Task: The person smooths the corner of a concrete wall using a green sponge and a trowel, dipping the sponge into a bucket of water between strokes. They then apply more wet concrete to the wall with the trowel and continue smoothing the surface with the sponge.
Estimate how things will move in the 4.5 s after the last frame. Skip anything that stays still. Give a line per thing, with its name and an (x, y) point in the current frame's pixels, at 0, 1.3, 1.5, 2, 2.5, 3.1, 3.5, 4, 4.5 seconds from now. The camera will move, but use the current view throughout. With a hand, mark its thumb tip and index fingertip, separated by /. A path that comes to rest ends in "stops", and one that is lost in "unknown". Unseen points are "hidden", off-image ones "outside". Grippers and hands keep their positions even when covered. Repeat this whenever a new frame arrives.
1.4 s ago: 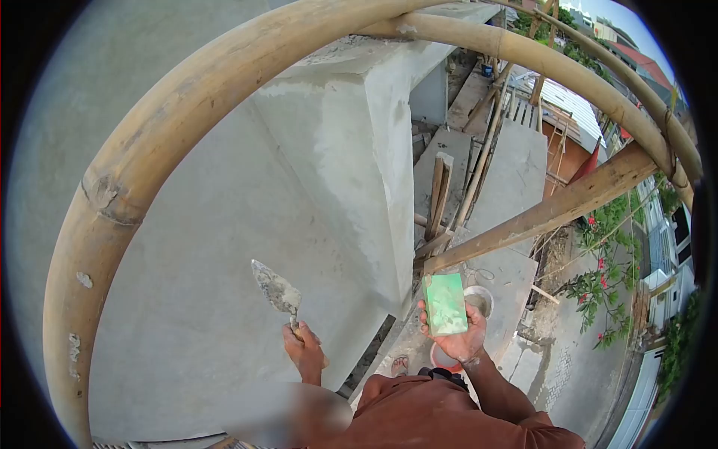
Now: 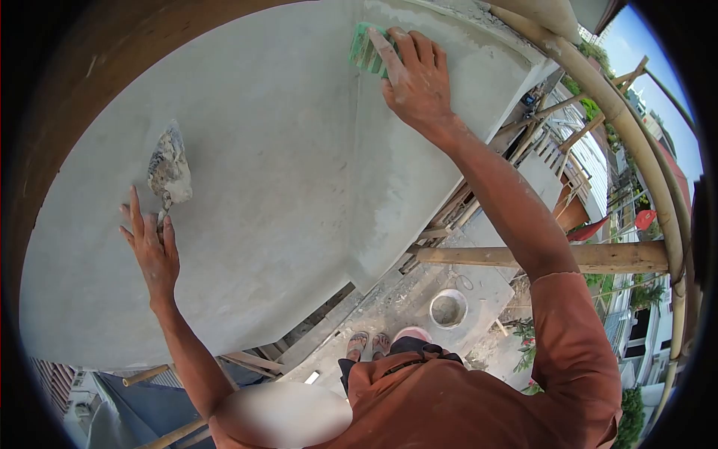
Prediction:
green sponge: (375, 51) (366, 21) (369, 18) hidden hidden hidden (401, 19) (404, 20) (402, 28)
right hand: (392, 71)/(375, 34) (378, 28)/(374, 9) (381, 22)/(377, 3) (384, 11)/outside (380, 7)/outside (379, 9)/outside (374, 25)/(375, 18) (376, 29)/(376, 24) (376, 40)/(377, 33)

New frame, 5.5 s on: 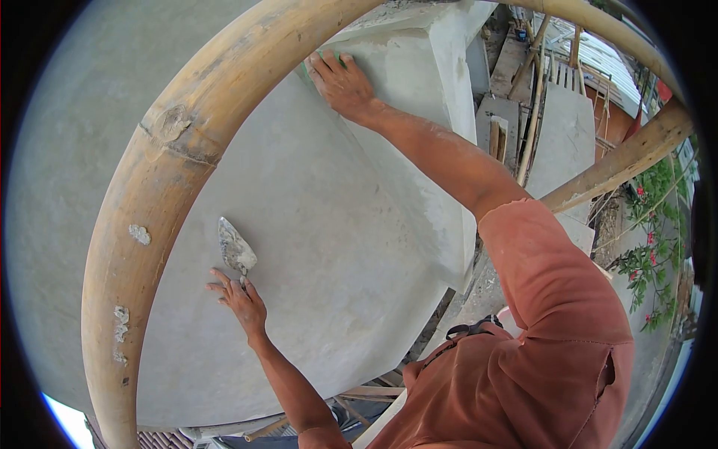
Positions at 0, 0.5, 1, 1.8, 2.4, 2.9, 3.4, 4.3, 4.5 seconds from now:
pointed metal trowel: (235, 250) (236, 250) (235, 251) (236, 251) (237, 251) (237, 249) (237, 251) (328, 210) (259, 223)
green sponge: (323, 65) (319, 67) (324, 60) (323, 69) (322, 76) (328, 86) (333, 109) (371, 222) (370, 204)
right hand: (322, 76)/(314, 62) (320, 76)/(314, 62) (311, 75)/(306, 63) (305, 77)/(304, 69) (326, 94)/(319, 81) (335, 93)/(323, 75) (341, 119)/(325, 99) (395, 235)/(358, 210) (386, 219)/(361, 188)

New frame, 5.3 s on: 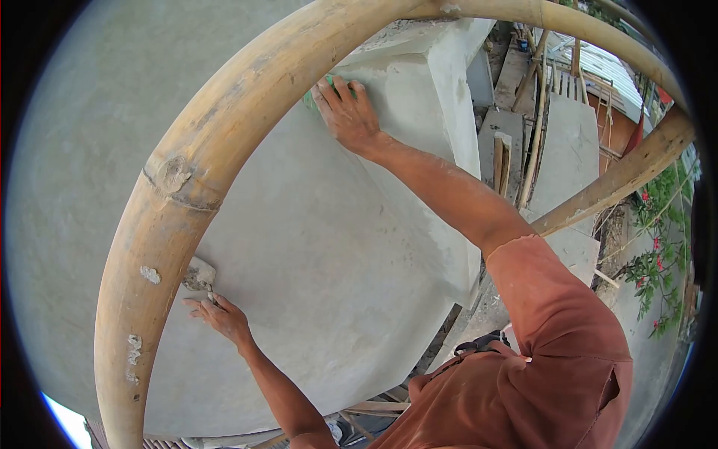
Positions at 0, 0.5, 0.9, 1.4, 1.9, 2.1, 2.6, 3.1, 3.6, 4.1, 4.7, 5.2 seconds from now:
right hand: (328, 106)/(318, 83) (326, 105)/(320, 78) (320, 106)/(316, 80) (317, 103)/(311, 79) (320, 104)/(317, 78) (324, 116)/(320, 89) (328, 118)/(324, 86) (321, 111)/(313, 86) (314, 104)/(309, 87) (309, 105)/(306, 92) (313, 111)/(312, 99) (316, 114)/(314, 102)

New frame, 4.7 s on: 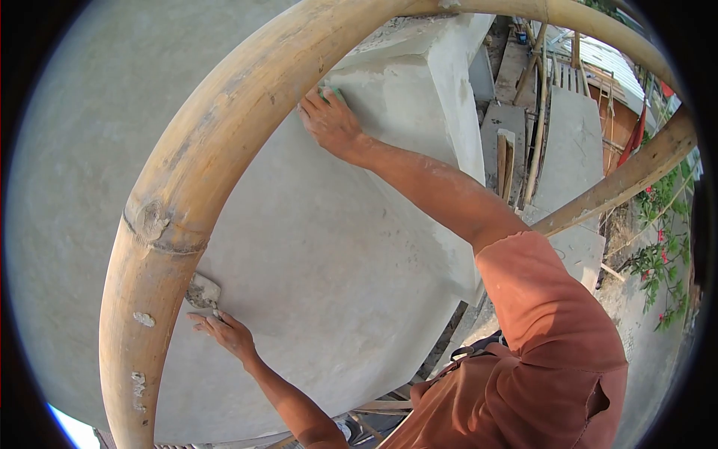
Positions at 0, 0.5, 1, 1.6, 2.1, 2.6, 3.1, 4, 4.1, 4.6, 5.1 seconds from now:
pointed metal trowel: (203, 292) (204, 293) (208, 293) (210, 294) (212, 294) (208, 293) (208, 291) (326, 248) (338, 244) (374, 227) (278, 311)
green sponge: (319, 97) (321, 103) (330, 105) (330, 102) (328, 103) (326, 104) (327, 118) (388, 252) (388, 260) (387, 245) (368, 189)
right hand: (310, 118)/(309, 105) (314, 121)/(311, 109) (319, 124)/(314, 112) (317, 116)/(308, 104) (311, 114)/(305, 107) (316, 129)/(317, 123) (333, 131)/(318, 113) (407, 251)/(397, 234) (403, 262)/(397, 241) (405, 242)/(391, 228) (374, 192)/(367, 156)

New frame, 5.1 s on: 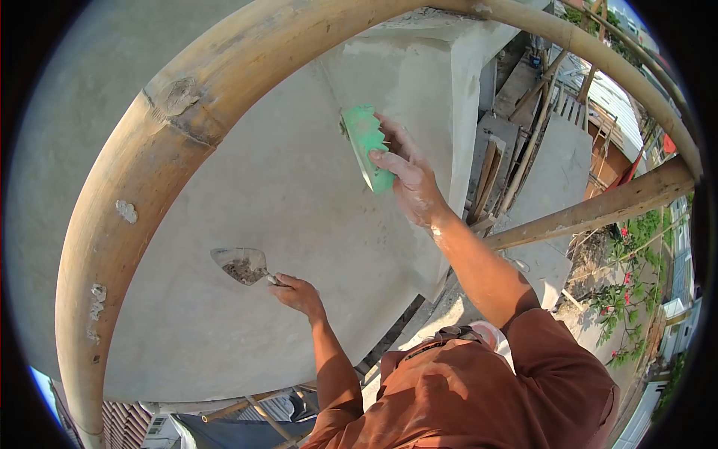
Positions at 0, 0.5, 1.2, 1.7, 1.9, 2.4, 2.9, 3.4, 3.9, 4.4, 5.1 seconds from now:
pointed metal trowel: (243, 266) (152, 278) (160, 264) stops
green sponge: (368, 148) (349, 66) (348, 63) (340, 66) (334, 71) (337, 76) (348, 79) (358, 80) (352, 79) (334, 73) (331, 78)
left hand: (278, 274)/(281, 281) (178, 275)/(166, 287) (183, 265)/(170, 286) stops
right hand: (375, 151)/(373, 119) (365, 84)/(357, 48) (357, 77)/(360, 43) (349, 72)/(350, 42) (344, 83)/(342, 54) (344, 96)/(340, 65) (357, 98)/(354, 63) (368, 100)/(363, 62) (363, 101)/(363, 62) (345, 90)/(340, 60) (339, 92)/(332, 70)

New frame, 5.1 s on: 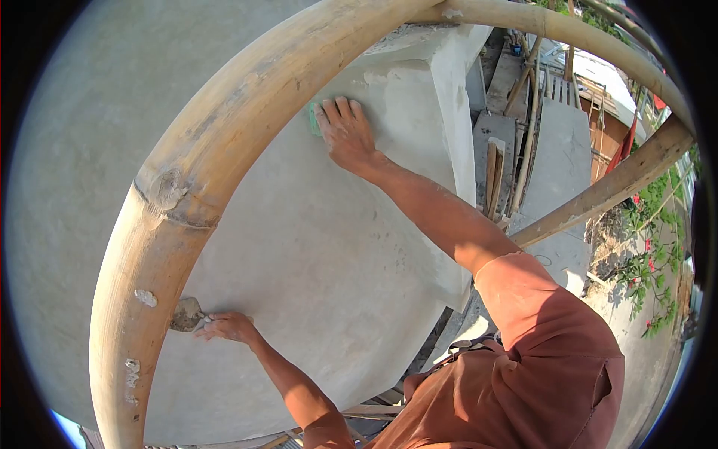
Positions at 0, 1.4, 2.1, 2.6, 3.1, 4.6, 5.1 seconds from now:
green sponge: (321, 117) (311, 98) (312, 102) hidden hidden (343, 122) (316, 108)
right hand: (332, 129)/(321, 108) (318, 106)/(310, 84) (316, 117)/(309, 102) (312, 122)/(309, 111) (312, 121)/(311, 110) (355, 135)/(342, 105) (327, 116)/(318, 90)

